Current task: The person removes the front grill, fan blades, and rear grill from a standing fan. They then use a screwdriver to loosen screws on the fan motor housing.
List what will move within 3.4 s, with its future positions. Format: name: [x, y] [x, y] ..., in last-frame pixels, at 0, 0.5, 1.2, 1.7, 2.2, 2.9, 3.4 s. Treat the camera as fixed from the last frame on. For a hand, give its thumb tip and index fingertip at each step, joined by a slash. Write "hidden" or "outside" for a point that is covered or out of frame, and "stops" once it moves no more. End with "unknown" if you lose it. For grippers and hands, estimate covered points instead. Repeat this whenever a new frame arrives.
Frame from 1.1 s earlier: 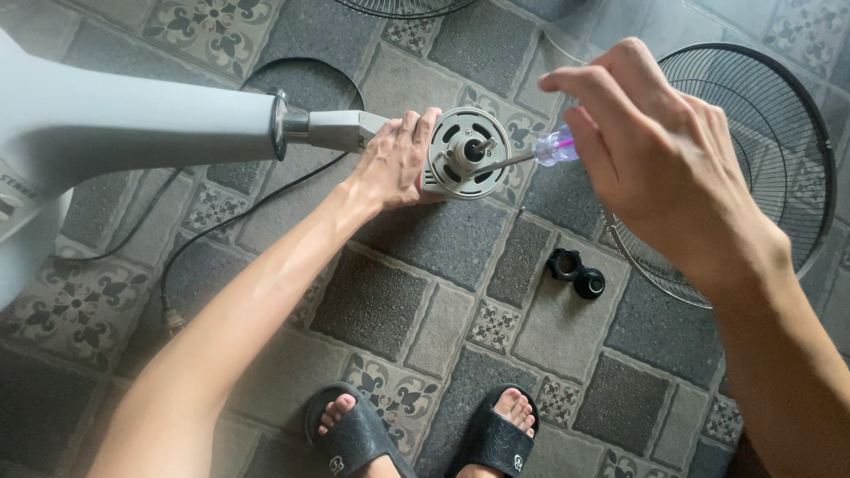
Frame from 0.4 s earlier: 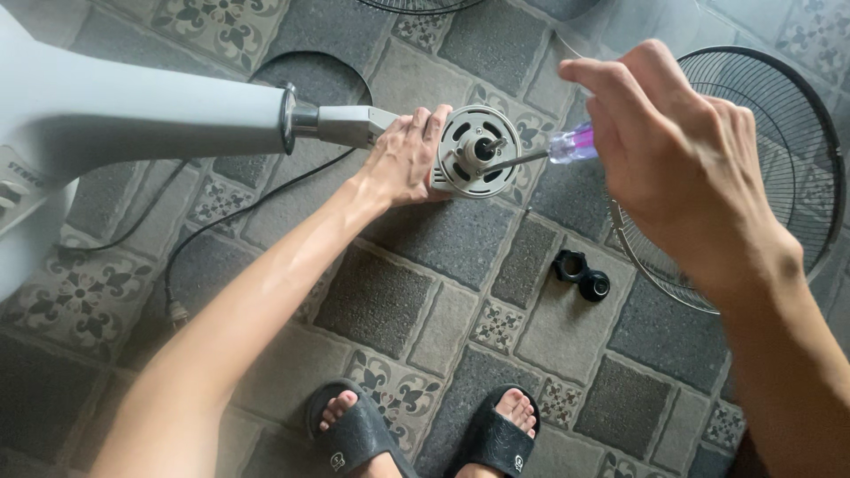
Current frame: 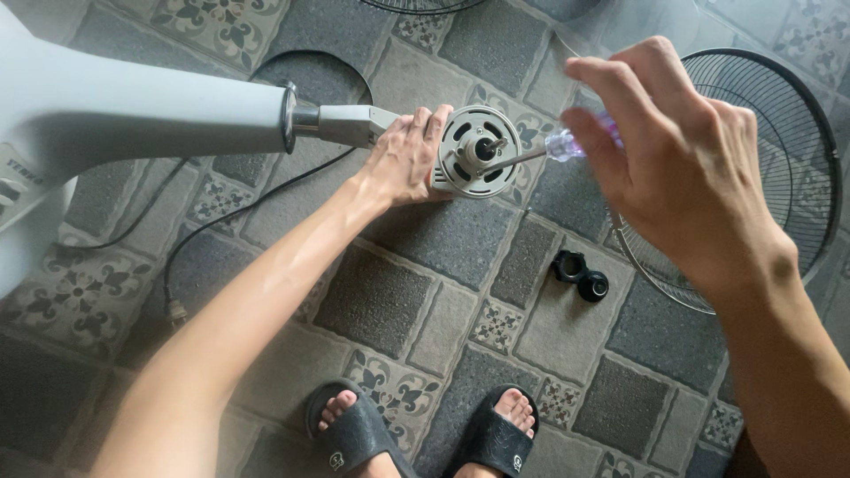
right hand: [569, 113]/[579, 73] [569, 142]/[562, 99] [570, 145]/[574, 104] [580, 139]/[567, 94] [581, 117]/[571, 86] [597, 113]/[569, 74] [587, 117]/[571, 81]

